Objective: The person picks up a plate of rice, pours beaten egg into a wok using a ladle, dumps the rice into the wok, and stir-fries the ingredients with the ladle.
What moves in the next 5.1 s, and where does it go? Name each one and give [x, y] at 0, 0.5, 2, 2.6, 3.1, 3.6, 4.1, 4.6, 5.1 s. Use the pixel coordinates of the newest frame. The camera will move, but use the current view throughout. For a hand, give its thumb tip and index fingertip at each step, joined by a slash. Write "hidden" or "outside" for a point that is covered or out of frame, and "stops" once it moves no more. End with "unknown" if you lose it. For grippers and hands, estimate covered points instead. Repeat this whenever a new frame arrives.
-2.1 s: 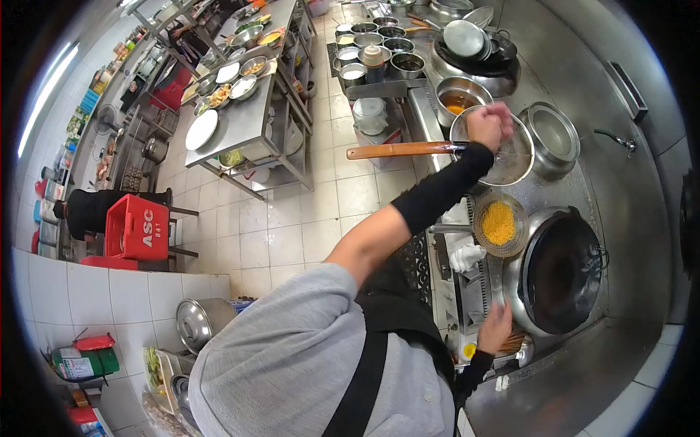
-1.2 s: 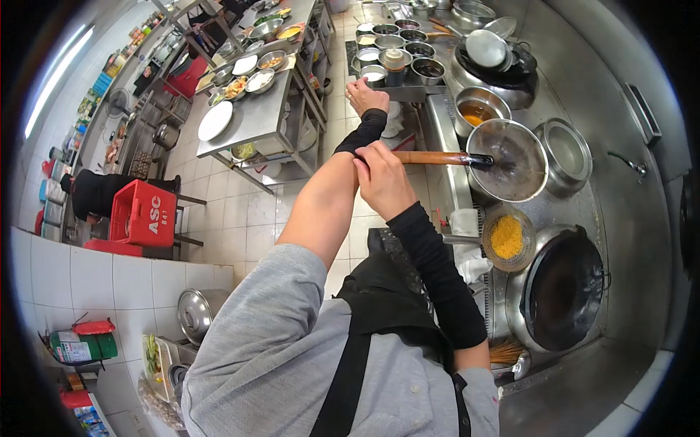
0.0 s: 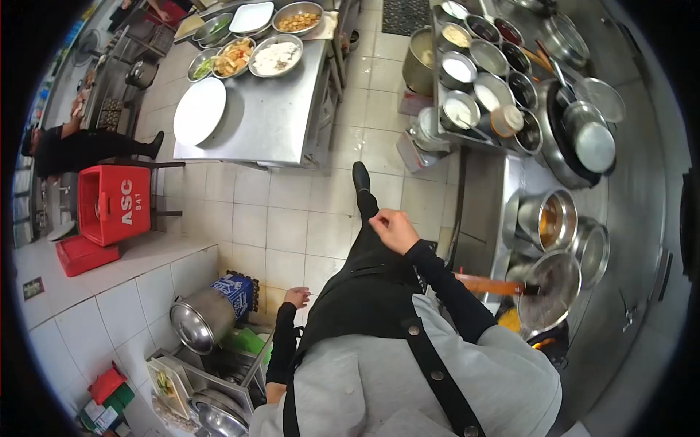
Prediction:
metal bowl of rice: [276, 57] [276, 57] [273, 77] [269, 72] [268, 73] [268, 73] [268, 73] [269, 73] [306, 63]
left hand: [306, 292]/[308, 288] [280, 150]/[284, 147] [265, 95]/[256, 95] [262, 92]/[252, 91] [248, 115]/[244, 112] [240, 117]/[237, 109] [239, 88]/[237, 88] [251, 91]/[245, 95] [290, 87]/[284, 81]
right hand: [375, 222]/[378, 222] [326, 70]/[329, 72] [297, 70]/[304, 71] [293, 65]/[300, 64] [291, 67]/[297, 70] [321, 66]/[320, 75] [357, 90]/[355, 96] [413, 153]/[413, 152] [471, 117]/[480, 120]

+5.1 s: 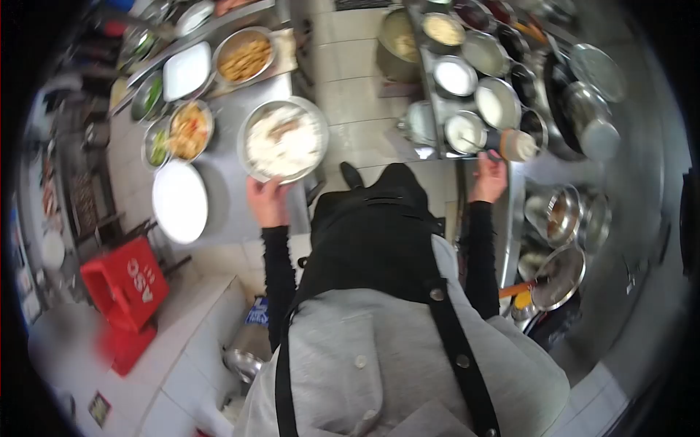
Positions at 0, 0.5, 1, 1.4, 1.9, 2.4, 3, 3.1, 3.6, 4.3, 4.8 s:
metal bowl of rice: [283, 140] [320, 127] [319, 131] [319, 132] [319, 134] [289, 143] [254, 153] stops
small metal spoon: [474, 144] [473, 141] [495, 151] [396, 160] [341, 155] [433, 89] [451, 34] [449, 33] [458, 39] [442, 32] [285, 126]
left hand: [277, 177]/[266, 168] [306, 168]/[293, 170] [308, 172]/[295, 174] [310, 172]/[296, 174] [309, 174]/[298, 172] [282, 178]/[273, 175] [283, 206]/[279, 195] [287, 208]/[284, 196] [293, 201]/[292, 188] [296, 204]/[296, 192] [312, 207]/[315, 196]
right hand: [481, 154]/[490, 152] [479, 145]/[478, 145] [500, 148]/[491, 141] [402, 173]/[398, 162] [359, 204]/[359, 187] [486, 104]/[465, 101] [474, 34]/[463, 37] [473, 32]/[461, 34] [489, 51]/[477, 47] [477, 44]/[463, 41] [308, 144]/[303, 138]

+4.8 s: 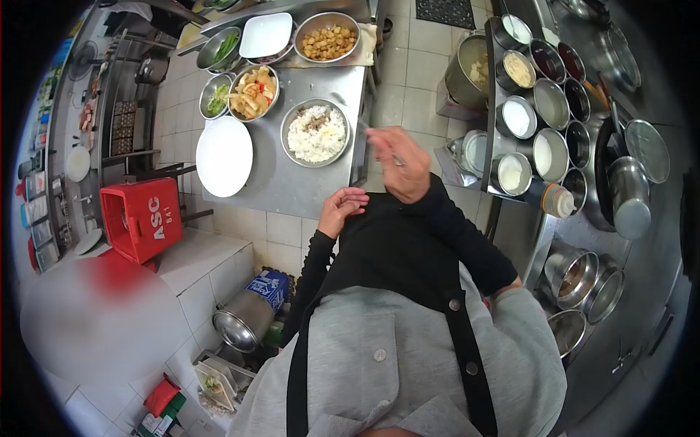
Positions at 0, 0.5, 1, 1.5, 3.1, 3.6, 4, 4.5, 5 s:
small metal spoon: [355, 118] [539, 193] hidden hidden hidden hidden hidden hidden hidden
long metal ladle with wooden handle: hidden hidden hidden [460, 402] [460, 402] [462, 409] [533, 418] [562, 352] [562, 340]
left hand: [355, 201]/[361, 191] [318, 172]/[323, 168] [298, 160]/[307, 150] [413, 298]/[416, 293] [429, 348]/[430, 340] [433, 335]/[435, 328] [430, 308]/[433, 302] [406, 288]/[409, 285] [408, 281]/[411, 278]
right hand: [379, 143]/[376, 136] [547, 199]/[540, 201] [441, 295]/[440, 294] [434, 339]/[430, 338] [445, 358]/[446, 354] [438, 400]/[433, 400] [504, 430]/[503, 428] [541, 382]/[543, 378] [551, 366]/[550, 365]

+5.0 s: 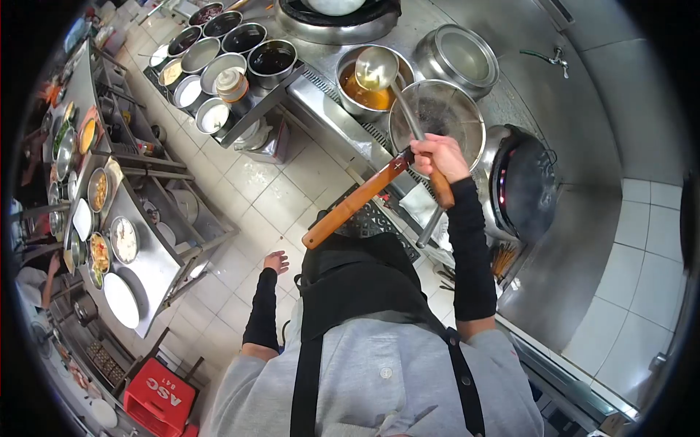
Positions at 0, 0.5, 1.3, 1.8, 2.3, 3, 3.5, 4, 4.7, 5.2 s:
long metal ladle with wooden handle: [408, 116] [525, 163] [545, 252] [530, 266] [425, 170] [389, 127] [545, 219] [532, 215] outside [87, 108]
left hand: [280, 256]/[284, 252] [289, 248]/[292, 244] [327, 280]/[328, 272] [283, 312]/[285, 304] [242, 282]/[243, 276] [247, 297]/[250, 291] [258, 283]/[259, 278] [178, 274]/[177, 267] [133, 258]/[136, 260] [125, 254]/[122, 254]
right hand: [417, 142]/[416, 143] [540, 198]/[532, 188] [537, 279]/[540, 276] [521, 290]/[523, 287] [407, 217]/[407, 213] [395, 156]/[399, 155] [524, 240]/[532, 241] [520, 237]/[518, 240] [252, 36]/[238, 44] [88, 121]/[89, 119]

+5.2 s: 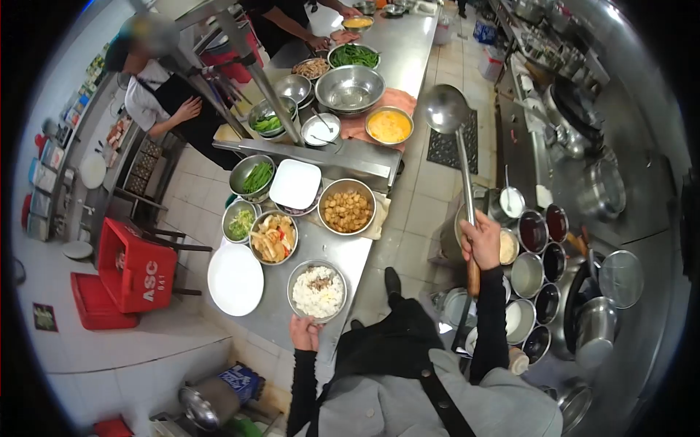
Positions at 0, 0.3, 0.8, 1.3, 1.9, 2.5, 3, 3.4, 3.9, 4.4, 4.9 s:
metal bowl of rice: [317, 291] [309, 264] [318, 223] [326, 211] [326, 205] [334, 197] [337, 199] [343, 195] [345, 197] stops
long metal ladle with wooden handle: [466, 184] [431, 161] [429, 161] [428, 155] [435, 148] [436, 147] [428, 155] [429, 149] [429, 151] [427, 158] [426, 152]
left hand: [310, 317]/[305, 306] [307, 299]/[297, 286] [315, 262]/[301, 248] [320, 251]/[309, 236] [319, 242]/[311, 229] [323, 231]/[316, 219] [327, 233]/[320, 220] [331, 227]/[325, 214] [333, 228]/[328, 215] stops
right hand: [464, 225]/[462, 213] [442, 188]/[440, 176] [441, 188]/[440, 179] [443, 184]/[442, 175] [445, 175]/[445, 166] [446, 178]/[446, 168] [434, 182]/[432, 179] [439, 171]/[432, 167] [435, 178]/[431, 175] [434, 186]/[430, 181] [440, 170]/[429, 169]

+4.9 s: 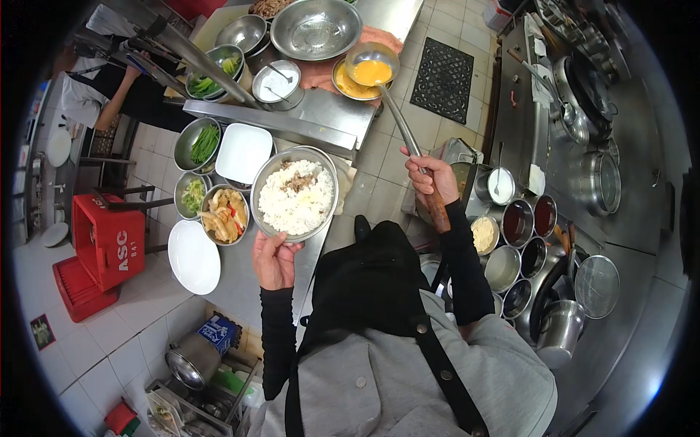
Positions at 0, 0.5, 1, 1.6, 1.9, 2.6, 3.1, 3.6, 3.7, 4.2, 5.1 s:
metal bowl of rice: [294, 193] [297, 169] [377, 84] [499, 337] [494, 425] outside outside outside outside stops
long metal ladle with wooden handle: [404, 129] [414, 123] [464, 162] outside outside outside outside outside outside outside outside
left hand: [281, 234]/[276, 213] [280, 205]/[279, 190] [359, 98]/[361, 97] [487, 330]/[485, 327] [488, 420]/[489, 418] outside outside outside outside stops
right hand: [418, 157]/[405, 150] [429, 145]/[415, 140] [484, 216]/[462, 197] outside outside outside outside outside outside outside outside

